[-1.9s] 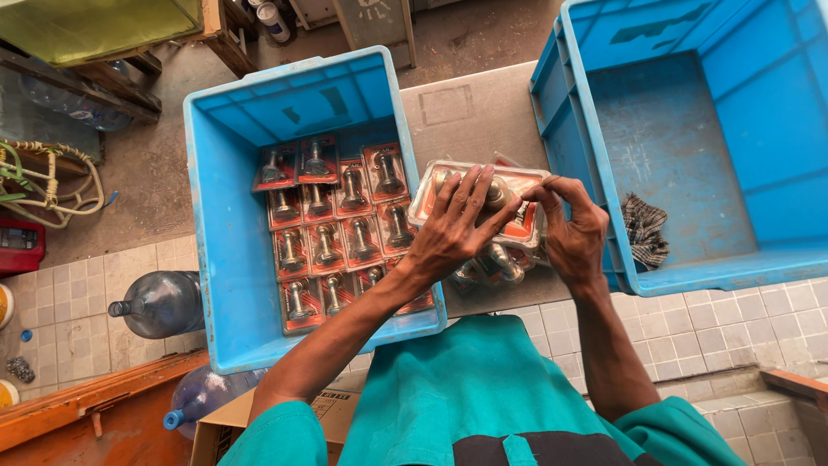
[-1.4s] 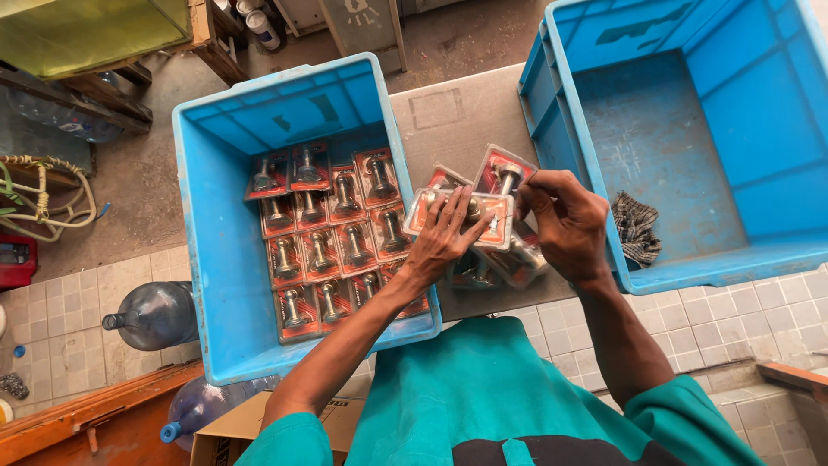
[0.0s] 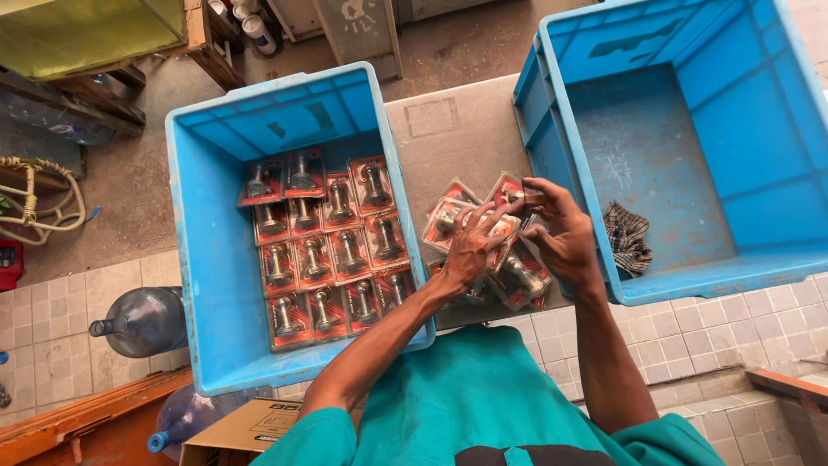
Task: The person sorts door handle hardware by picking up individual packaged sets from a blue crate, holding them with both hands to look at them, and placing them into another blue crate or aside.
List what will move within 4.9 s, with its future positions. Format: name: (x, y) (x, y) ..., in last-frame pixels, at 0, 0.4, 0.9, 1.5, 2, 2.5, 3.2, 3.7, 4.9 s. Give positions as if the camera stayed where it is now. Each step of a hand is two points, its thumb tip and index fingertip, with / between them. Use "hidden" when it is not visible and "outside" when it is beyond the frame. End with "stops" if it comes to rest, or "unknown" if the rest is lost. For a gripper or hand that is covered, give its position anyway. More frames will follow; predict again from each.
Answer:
door handle in orange blister pack: (484, 236) (481, 237) (478, 238) (480, 249) (480, 252) (481, 258) (487, 260) (464, 252) (464, 252)
thin dark wire: hidden (504, 176) (493, 168) (491, 171) (475, 186) (500, 161) (521, 206) hidden hidden
left hand: (509, 245)/(503, 247) (505, 250)/(510, 230) (495, 239)/(499, 218) (494, 211)/(489, 201) (493, 215)/(497, 205) (511, 270)/(508, 234) (508, 264)/(514, 225) (437, 263)/(441, 237) (335, 176)/(325, 174)
right hand: (525, 229)/(531, 180) (513, 219)/(505, 218) (518, 212)/(509, 215) (516, 209)/(507, 213) (505, 214)/(495, 212) (516, 201)/(507, 199) (528, 213)/(523, 208) (526, 193)/(526, 188) (371, 215)/(368, 206)

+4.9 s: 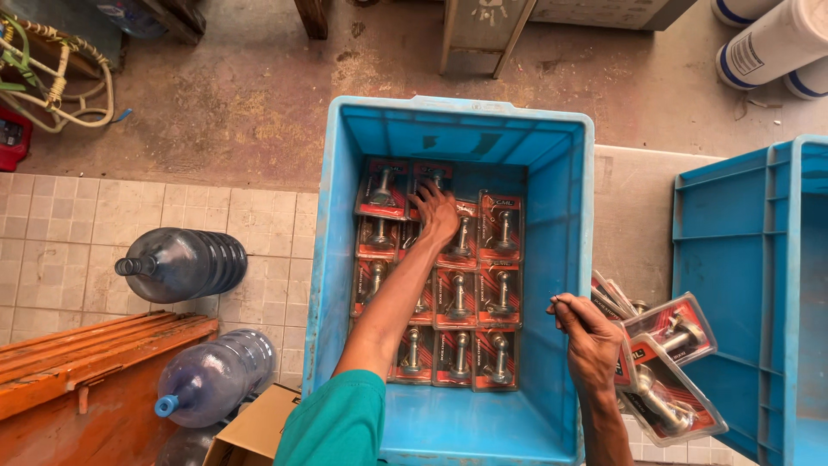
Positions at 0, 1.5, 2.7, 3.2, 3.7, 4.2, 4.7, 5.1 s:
door handle in orange blister pack: (431, 188) (519, 278) (727, 341) (717, 342) (719, 354) (723, 365) (740, 357) (744, 356)
thin dark wire: hidden (596, 284) (744, 353) (733, 348) (739, 361) hidden hidden hidden
left hand: (449, 196)/(433, 186) (507, 310)/(526, 269) (710, 352)/(720, 333) (701, 353)/(714, 330) (706, 363)/(716, 338) (704, 369)/(750, 364) (782, 404)/outside (785, 394)/outside
right hand: (558, 309)/(555, 295) (603, 296)/(597, 287) (752, 375)/(748, 371) (742, 369)/(737, 363) (746, 376)/(740, 370) (754, 379)/(751, 371) (749, 365)/(738, 340) (764, 370)/(754, 343)

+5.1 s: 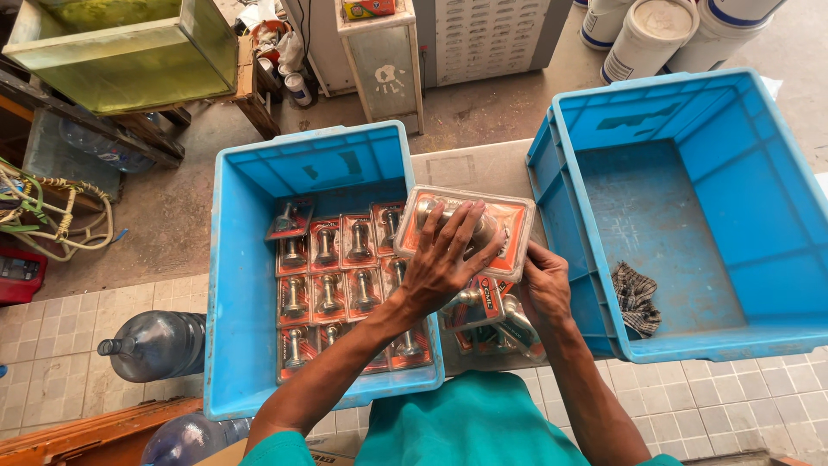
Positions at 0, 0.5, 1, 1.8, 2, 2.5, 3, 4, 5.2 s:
door handle in orange blister pack: (464, 232) (464, 235) (467, 239) (473, 243) (476, 244) (494, 246) (490, 248) (467, 272) (464, 285)
thin dark wire: hidden hidden hidden (506, 232) (511, 236) (534, 255) hidden hidden hidden
left hand: (482, 244)/(502, 234) (481, 247)/(498, 236) (486, 249)/(501, 238) (493, 256)/(506, 243) (496, 261)/(511, 248) (516, 271)/(530, 260) (501, 272)/(517, 272) (474, 290)/(470, 281) (317, 236)/(312, 217)
right hand: (511, 249)/(505, 234) (510, 248)/(504, 235) (506, 249)/(502, 237) (531, 252)/(543, 231) (521, 254)/(525, 223) (527, 260)/(538, 251) (524, 277)/(521, 274) (458, 257)/(455, 256) (377, 245)/(375, 239)

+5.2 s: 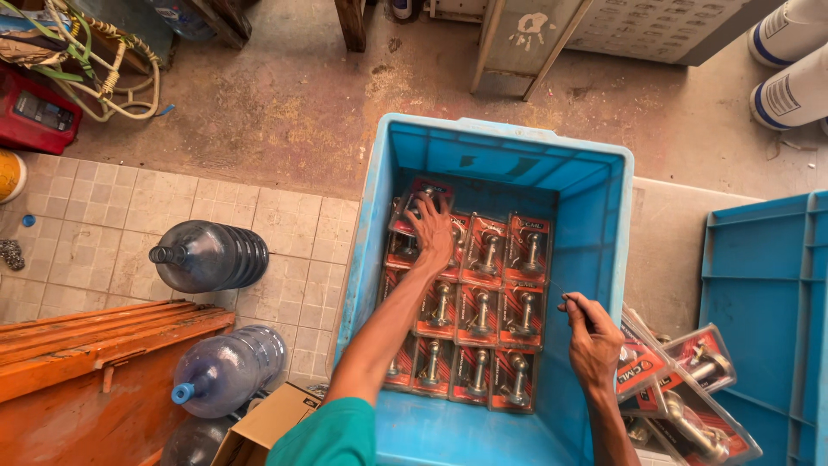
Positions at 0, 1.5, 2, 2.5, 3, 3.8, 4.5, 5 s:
door handle in orange blister pack: (422, 210) (803, 421) (788, 417) (777, 410) (777, 405) (707, 397) (683, 359) (702, 368)
left hand: (439, 221)/(440, 196) (723, 397)/(772, 384) (719, 407)/(768, 401) (749, 413)/(818, 431) (743, 405)/(810, 426) (689, 408)/(734, 418) (680, 407)/(698, 387) (676, 401)/(682, 381)
right hand: (570, 304)/(566, 294) (807, 418)/(809, 406) (793, 414)/(794, 407) (786, 411)/(784, 389) outside outside (817, 464)/(813, 457) (809, 456)/(809, 453)

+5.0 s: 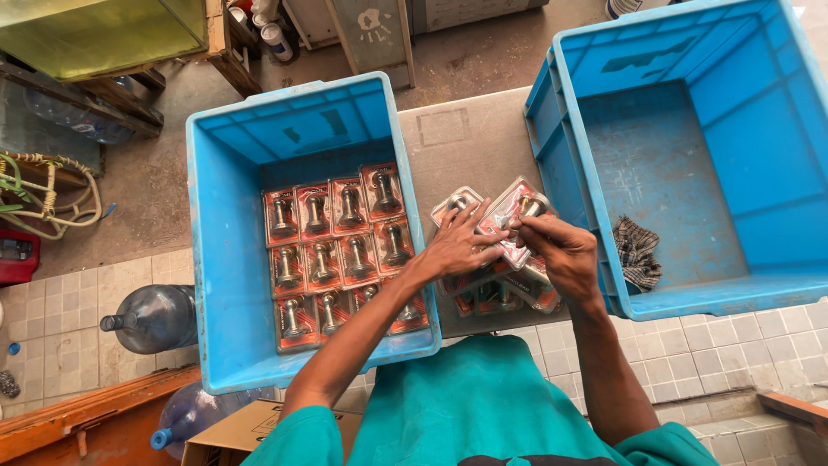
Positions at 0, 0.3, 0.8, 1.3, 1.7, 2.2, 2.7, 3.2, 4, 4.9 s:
door handle in orange blister pack: (514, 220) (529, 218) (481, 214) stops
door handle in orange blister pack: (383, 190) (383, 190) (383, 190) (383, 190) (383, 190) (383, 191) (385, 191) (368, 174) (422, 249) (415, 254)
thin dark wire: hidden hidden hidden hidden (405, 237) (403, 169) (414, 177) (440, 171) (454, 217) (449, 218)
left hand: (501, 254)/(508, 238) (504, 252)/(506, 242) (469, 245)/(474, 225) (369, 258)/(371, 240) (390, 281)/(401, 255) (403, 208)/(375, 178) (394, 195)/(382, 177) (376, 188)/(357, 151) (416, 237)/(418, 197) (411, 246)/(417, 205)
right hand: (520, 227)/(516, 224) (507, 232)/(504, 228) (471, 221)/(455, 207) (404, 223)/(395, 217) (411, 249)/(408, 243) (410, 187)/(408, 182) (422, 193)/(419, 190) (450, 190)/(447, 184) (470, 225)/(465, 221) (468, 229)/(460, 226)

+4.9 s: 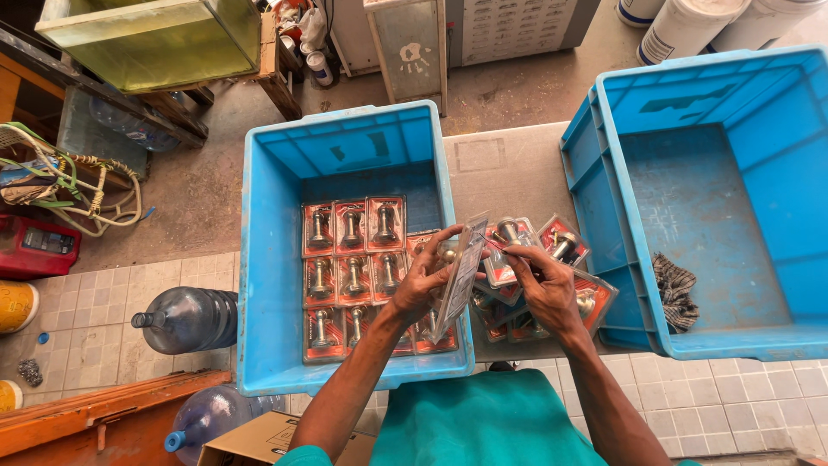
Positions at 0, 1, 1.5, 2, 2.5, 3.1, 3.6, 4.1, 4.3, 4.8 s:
door handle in orange blister pack: (459, 276) (479, 275) (500, 283) (511, 288) (508, 282) (512, 274) (511, 274) (503, 280) (511, 267) (526, 260)
left hand: (457, 267)/(463, 229) (474, 287)/(483, 245) (496, 293)/(509, 251) (506, 295)/(519, 256) (502, 292)/(516, 254) (505, 291)/(521, 251) (505, 290)/(517, 251) (501, 288)/(514, 256) (504, 286)/(513, 246) (521, 282)/(537, 242)
right hand: (513, 256)/(504, 252) (515, 264)/(508, 249) (526, 272)/(520, 256) (535, 273)/(527, 259) (530, 271)/(526, 254) (530, 274)/(527, 261) (533, 278)/(531, 264) (531, 278)/(528, 266) (531, 265)/(530, 256) (555, 267)/(557, 237)

